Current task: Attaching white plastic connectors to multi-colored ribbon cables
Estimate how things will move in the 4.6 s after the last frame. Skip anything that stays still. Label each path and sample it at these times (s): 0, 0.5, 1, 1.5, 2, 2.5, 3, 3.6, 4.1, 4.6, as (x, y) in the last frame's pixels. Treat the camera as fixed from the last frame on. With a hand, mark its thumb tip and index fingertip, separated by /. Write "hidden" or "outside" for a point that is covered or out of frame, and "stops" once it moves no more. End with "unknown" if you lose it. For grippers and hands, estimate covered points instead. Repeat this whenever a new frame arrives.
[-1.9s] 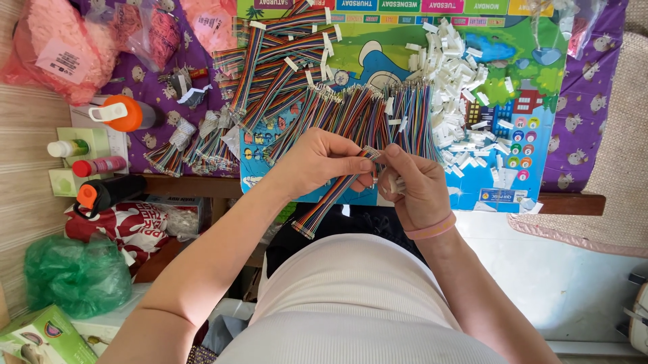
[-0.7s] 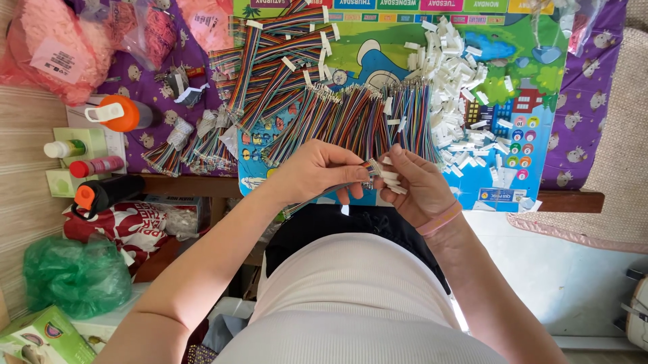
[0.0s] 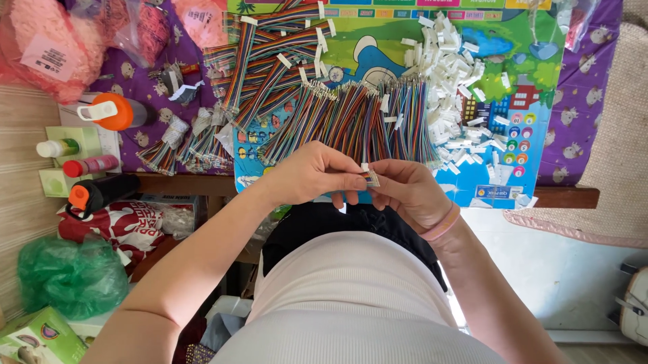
multi-colored ribbon cable: (320, 187) (317, 187) (318, 185) (318, 185) (317, 192) (316, 197) (318, 194) (321, 186) (314, 200) (318, 198)
left hand: (365, 185)/(368, 191) (363, 187)/(364, 192) (366, 185)/(365, 190) (364, 185)/(365, 191) (362, 186)/(366, 196) (361, 189)/(361, 193) (357, 186)/(361, 202) (364, 170)/(366, 179) (354, 178)/(361, 190) (368, 180)/(359, 185)
right hand: (370, 179)/(363, 172) (382, 181)/(375, 174) (384, 181)/(375, 171) (382, 181)/(374, 171) (380, 183)/(376, 175) (372, 179)/(373, 173) (374, 182)/(374, 175) (374, 177)/(373, 174) (368, 189)/(367, 184) (371, 189)/(370, 183)

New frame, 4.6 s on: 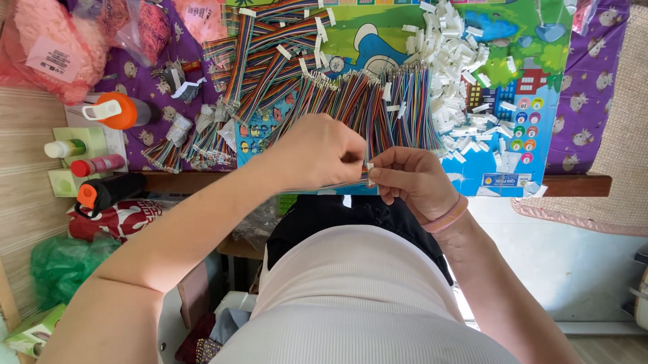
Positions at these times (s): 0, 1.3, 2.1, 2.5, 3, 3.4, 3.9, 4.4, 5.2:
multi-colored ribbon cable: (316, 185) (318, 165) (322, 161) (279, 127) (270, 94) stops
multi-colored ribbon cable: hidden hidden hidden hidden hidden (329, 126) (349, 106) (340, 133) (348, 178)
white plastic connector: (370, 173) (374, 164) (373, 157) (319, 103) (301, 66) stops
handful of white plastic connectors: hidden hidden hidden (395, 168) (397, 160) (356, 184) hidden hidden (396, 153)
left hand: (366, 167)/(358, 173) (367, 149)/(359, 165) (359, 162)/(341, 174) (310, 122)/(306, 127) (303, 153)/(286, 154) (325, 142)/(328, 143) (353, 144)/(363, 144) (344, 98)/(355, 95) (376, 160)/(379, 163)
right hand: (370, 177)/(369, 171) (373, 166)/(373, 160) (375, 156)/(373, 154) (382, 144)/(376, 143) (387, 138)/(379, 135) (336, 163)/(330, 167) (355, 167)/(355, 168) (359, 187)/(358, 190) (380, 117)/(391, 148)

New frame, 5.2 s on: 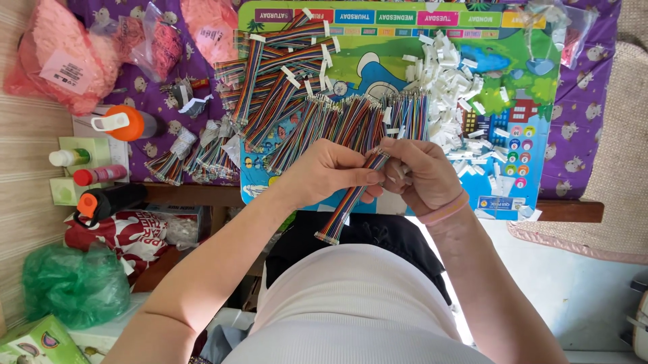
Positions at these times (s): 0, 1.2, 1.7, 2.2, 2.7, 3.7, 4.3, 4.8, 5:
multi-colored ribbon cable: (352, 196) (334, 186) (333, 206) (320, 210) (316, 211) (321, 208) (321, 206) (327, 185) (323, 187)
white plastic connector: hidden (374, 150) (377, 173) (378, 194) (376, 200) (378, 196) (371, 194) (375, 177) (373, 176)
handful of white plastic connectors: (398, 174) (392, 169) (394, 191) hidden hidden (400, 218) hidden hidden hidden
left hand: (380, 179)/(382, 183) (364, 163)/(368, 169) (370, 196)/(373, 199) (366, 207)/(364, 211) (364, 208)/(363, 212) (367, 205)/(363, 207) (360, 198)/(361, 213) (365, 183)/(356, 200) (367, 184)/(354, 199)
right hand: (384, 140)/(393, 169) (392, 171)/(378, 143) (387, 166)/(368, 165) (386, 194)/(377, 185) (384, 201)/(374, 188) (378, 197)/(378, 189) (371, 196)/(371, 190) (375, 178)/(372, 174) (373, 177)/(372, 174)

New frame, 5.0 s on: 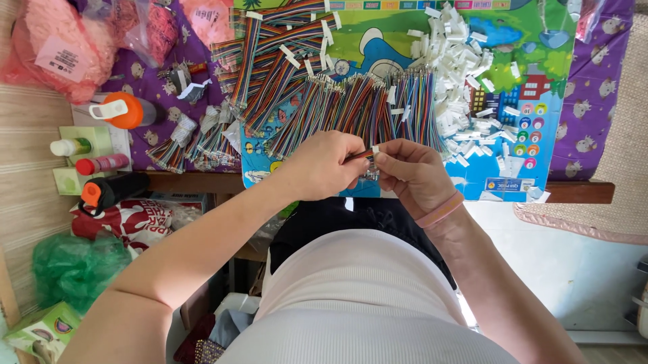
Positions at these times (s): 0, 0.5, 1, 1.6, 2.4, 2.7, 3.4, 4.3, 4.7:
multi-colored ribbon cable: (324, 167) (319, 148) (320, 143) (273, 112) stops
multi-colored ribbon cable: hidden hidden hidden hidden (363, 119) (356, 113) (352, 177) (344, 187) (338, 183)
white plastic connector: (376, 155) (380, 149) (377, 145) (302, 86) stops
left hand: (370, 164)/(357, 180) (365, 152)/(364, 150) (362, 153)/(361, 152) (324, 160)/(302, 162) (360, 156)/(355, 157) (372, 138)/(378, 134) (392, 145)/(391, 149) (382, 163)/(381, 168) (373, 165)/(375, 173)
right hand: (376, 157)/(375, 154) (383, 150)/(377, 149) (380, 147)/(375, 146) (387, 137)/(376, 138) (359, 164)/(354, 170) (363, 169)/(361, 177) (392, 120)/(380, 136) (391, 141)/(382, 152) (392, 158)/(389, 135)

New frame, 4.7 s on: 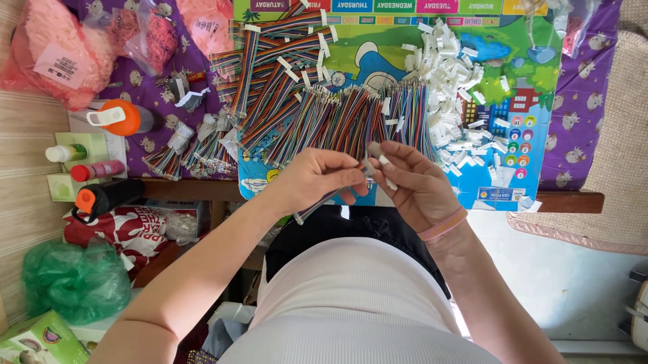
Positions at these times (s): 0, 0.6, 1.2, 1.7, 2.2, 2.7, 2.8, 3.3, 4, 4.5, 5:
multi-colored ribbon cable: (332, 192) (325, 198) (316, 197) (315, 201) (315, 203) (314, 207) (314, 206) (314, 216) (310, 222) (310, 215) (315, 202)
white plastic connector: (371, 165) (376, 183) (375, 186) (375, 189) (376, 193) (373, 193) (373, 193) (371, 199) (369, 204) (371, 200) (369, 183)
handful of white plastic connectors: (389, 176) (395, 201) (399, 202) (399, 205) (400, 209) (400, 211) (400, 212) (401, 219) hidden hidden (394, 208)
left hand: (366, 175)/(368, 182) (370, 193)/(374, 200) (362, 198)/(362, 202) (362, 201)/(363, 207) (362, 203)/(363, 209) (359, 205)/(362, 210) (360, 205)/(363, 211) (359, 214)/(361, 218) (356, 214)/(359, 219) (356, 209)/(360, 212) (359, 193)/(361, 204)
right hand: (386, 168)/(382, 145) (378, 188)/(370, 184) (382, 189)/(373, 179) (382, 193)/(373, 180) (383, 198)/(375, 183) (382, 196)/(375, 185) (383, 196)/(375, 186) (377, 204)/(372, 192) (373, 209)/(369, 197) (374, 202)/(371, 193) (371, 186)/(370, 180)

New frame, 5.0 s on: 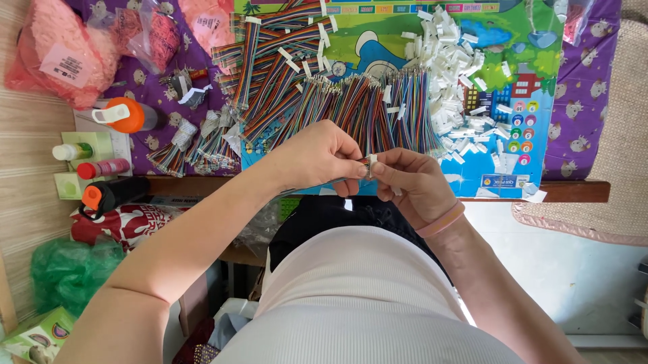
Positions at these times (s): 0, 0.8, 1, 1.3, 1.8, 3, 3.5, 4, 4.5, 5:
multi-colored ribbon cable: (318, 180) (321, 171) (322, 172) (325, 166) (329, 153) (271, 114) stops
multi-colored ribbon cable: hidden hidden hidden hidden hidden (392, 121) (386, 115) (447, 110) (387, 96) (383, 113)
white plastic connector: (372, 165) (378, 162) (377, 163) (377, 158) (381, 146) (295, 88) stops
left hand: (361, 172)/(364, 184) (359, 154)/(366, 165) (361, 148)/(366, 162) (363, 162)/(362, 177) (362, 153)/(353, 171) (380, 146)/(385, 148) (400, 127)/(408, 119) (381, 104)/(388, 113) (417, 137)/(422, 136) (391, 93)/(401, 102)
right hand: (373, 168)/(372, 163) (378, 167)/(376, 160) (378, 167)/(375, 161) (376, 163)/(376, 157) (380, 151)/(380, 149) (399, 156)/(397, 161) (394, 170)/(394, 171) (450, 149)/(449, 153) (403, 154)/(401, 157) (398, 171)/(398, 176)

